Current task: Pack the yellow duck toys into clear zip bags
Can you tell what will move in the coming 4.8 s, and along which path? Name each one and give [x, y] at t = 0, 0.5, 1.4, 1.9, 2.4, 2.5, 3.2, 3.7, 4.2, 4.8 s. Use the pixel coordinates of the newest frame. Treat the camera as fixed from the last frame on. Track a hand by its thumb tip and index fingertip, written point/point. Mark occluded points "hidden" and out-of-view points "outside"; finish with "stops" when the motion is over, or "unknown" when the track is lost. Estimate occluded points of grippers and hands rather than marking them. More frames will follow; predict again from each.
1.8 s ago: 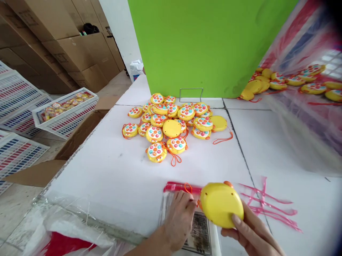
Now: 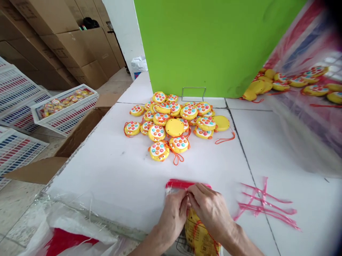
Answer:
yellow duck toy: [201, 233] [204, 228] [206, 229] [197, 228] [78, 118] [90, 122] hidden hidden hidden hidden
yellow duck toy: [179, 144] [179, 144] [179, 144] [179, 144] [179, 144] [176, 144] [191, 151] [215, 183] [213, 213] [199, 193]
clear zip bag: [198, 228] [199, 224] [201, 225] [194, 222] [81, 119] [90, 122] hidden hidden hidden hidden
left hand: [191, 196]/[194, 207] [187, 192]/[189, 198] [183, 193]/[185, 194] [174, 201]/[169, 206] [173, 196]/[176, 191] [192, 203]/[193, 197] [190, 204]/[195, 204] [188, 206]/[189, 184] [193, 201]/[196, 205] [195, 211]/[199, 217]

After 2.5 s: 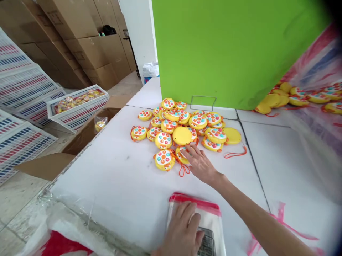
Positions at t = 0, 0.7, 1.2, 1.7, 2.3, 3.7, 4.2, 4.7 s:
yellow duck toy: [183, 154] [199, 163] [225, 203] [222, 239] [207, 213] [199, 248] [206, 246] [207, 247]
clear zip bag: [198, 229] [197, 227] [199, 229] [195, 234] [199, 237] [196, 237] [201, 236] [203, 236]
left hand: [198, 223]/[200, 216] [195, 223]/[200, 223] [193, 225]/[195, 200] [200, 221]/[202, 225] [201, 233]/[206, 242] [192, 209]/[196, 221] [185, 204]/[187, 213] [187, 207]/[188, 213]
right hand: [193, 162]/[182, 152] [205, 169]/[194, 155] [229, 201]/[227, 199] [238, 253]/[226, 218] [221, 232]/[215, 204] [194, 208]/[191, 216] unknown

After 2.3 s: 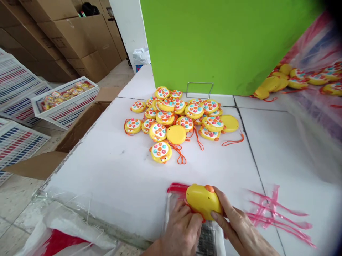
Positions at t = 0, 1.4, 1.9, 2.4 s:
yellow duck toy: [204, 201] [196, 236] [204, 232] [204, 233]
left hand: [199, 221]/[203, 228] [190, 199]/[193, 210] [182, 194]/[184, 202] [185, 197]/[185, 203]
right hand: [218, 218]/[212, 192] [191, 198]/[188, 205] unknown

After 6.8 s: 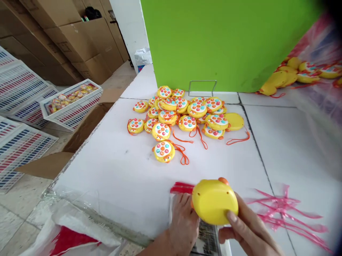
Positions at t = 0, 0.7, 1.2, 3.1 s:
yellow duck toy: hidden [204, 203] [203, 233] [208, 233]
left hand: [201, 212]/[205, 210] [178, 192]/[180, 194] [187, 190]/[189, 197] [188, 196]/[188, 200]

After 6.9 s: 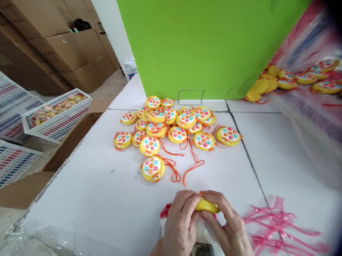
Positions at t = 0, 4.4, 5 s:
yellow duck toy: [204, 204] outside outside
clear zip bag: [198, 240] [172, 255] outside
left hand: [197, 209]/[204, 198] [169, 213]/[170, 224] [176, 216]/[181, 230]
right hand: [205, 211]/[203, 199] [186, 240]/[187, 240] [175, 218]/[175, 222]

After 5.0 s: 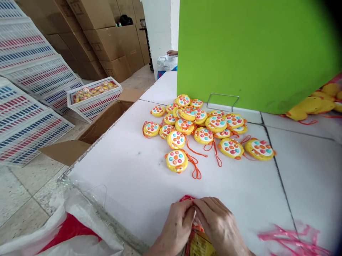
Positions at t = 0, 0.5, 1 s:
yellow duck toy: [200, 243] [210, 246] [214, 253]
clear zip bag: [198, 235] [208, 238] [212, 244]
pink plastic strip: [192, 202] [228, 212] [272, 224]
left hand: [197, 205]/[201, 219] [192, 201]/[194, 211] [196, 206]/[195, 212]

